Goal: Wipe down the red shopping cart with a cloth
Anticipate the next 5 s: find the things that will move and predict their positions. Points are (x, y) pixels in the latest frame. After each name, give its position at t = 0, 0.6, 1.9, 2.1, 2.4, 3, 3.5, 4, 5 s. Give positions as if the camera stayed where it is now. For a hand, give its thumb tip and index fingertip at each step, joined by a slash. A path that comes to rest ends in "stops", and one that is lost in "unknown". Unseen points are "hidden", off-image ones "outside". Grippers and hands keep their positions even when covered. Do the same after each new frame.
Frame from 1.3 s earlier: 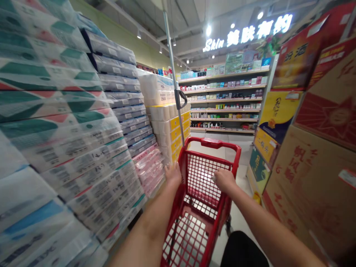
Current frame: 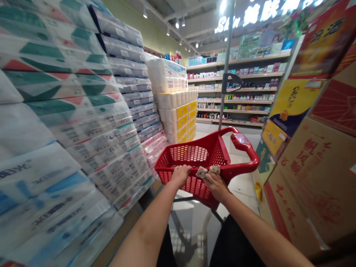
red shopping cart: (200, 165) (202, 167) (207, 169) (207, 169) (206, 168) (205, 165) (202, 163) (201, 163) (199, 165)
small whitish cloth: (207, 172) (212, 180) (204, 186) (199, 192) (189, 188) (181, 182) (184, 184) (184, 183) (194, 180)
left hand: (190, 171)/(191, 169) (184, 173)/(182, 177) (184, 179)/(182, 182) (180, 180)/(180, 175) (170, 188)/(173, 175) (170, 189)/(176, 175) (171, 187)/(175, 175) (168, 188)/(174, 175) (177, 184)/(182, 172)
right hand: (206, 181)/(200, 178) (217, 186)/(211, 177) (209, 191)/(201, 185) (203, 193)/(196, 188) (192, 189)/(185, 186) (181, 187)/(176, 185) (186, 187)/(180, 184) (188, 187)/(182, 184) (198, 184)/(193, 181)

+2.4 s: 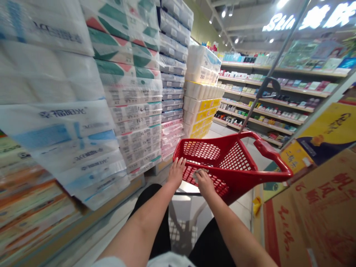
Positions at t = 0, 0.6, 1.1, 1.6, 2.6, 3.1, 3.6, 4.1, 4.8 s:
red shopping cart: (218, 164) (218, 160) (216, 158) (214, 158) (212, 159) (211, 161) (214, 162) (220, 164) (221, 165)
small whitish cloth: (196, 176) (190, 168) (192, 170) (193, 170) (203, 171) (212, 178) (221, 184) (226, 186) (217, 169)
left hand: (180, 170)/(185, 160) (180, 170)/(188, 160) (180, 169)/(186, 160) (178, 169)/(186, 160) (187, 169)/(194, 160) (186, 170)/(193, 161) (194, 175)/(204, 164) (199, 179)/(208, 166) (198, 179)/(207, 167)
right hand: (199, 177)/(194, 173) (190, 173)/(186, 169) (194, 174)/(189, 169) (196, 174)/(191, 170) (206, 175)/(202, 171) (215, 181)/(211, 177) (228, 189)/(222, 180) (230, 190)/(226, 181) (222, 174)/(217, 165)

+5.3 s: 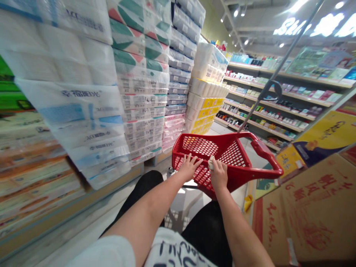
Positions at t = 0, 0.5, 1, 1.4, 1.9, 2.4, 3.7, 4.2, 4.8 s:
small whitish cloth: (211, 162) (205, 161) (222, 162) (221, 163) (201, 164) (206, 181) (201, 163) (203, 161) (205, 161)
left hand: (192, 170)/(202, 160) (189, 168)/(197, 158) (187, 169)/(195, 158) (186, 167)/(192, 157) (186, 166)/(191, 157) (185, 167)/(191, 157) (187, 165)/(193, 154) (186, 166)/(192, 156) (187, 168)/(191, 157)
right hand: (214, 167)/(212, 158) (205, 169)/(207, 158) (225, 169)/(223, 161) (224, 172)/(222, 161) (205, 175)/(198, 166) (206, 186)/(200, 180) (203, 171)/(198, 164) (205, 168)/(199, 160) (207, 170)/(200, 162)

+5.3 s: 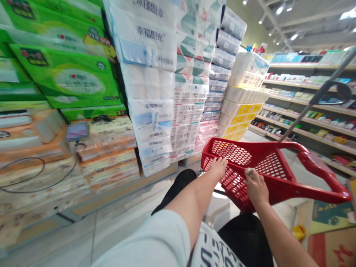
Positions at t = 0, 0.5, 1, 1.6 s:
red shopping cart: (254, 171) (251, 169) (245, 163) (246, 163)
small whitish cloth: (250, 174) (243, 167) (245, 182) (242, 176)
right hand: (250, 180)/(246, 172) (246, 177)/(238, 169) (244, 184)/(240, 182) (243, 182)/(237, 176)

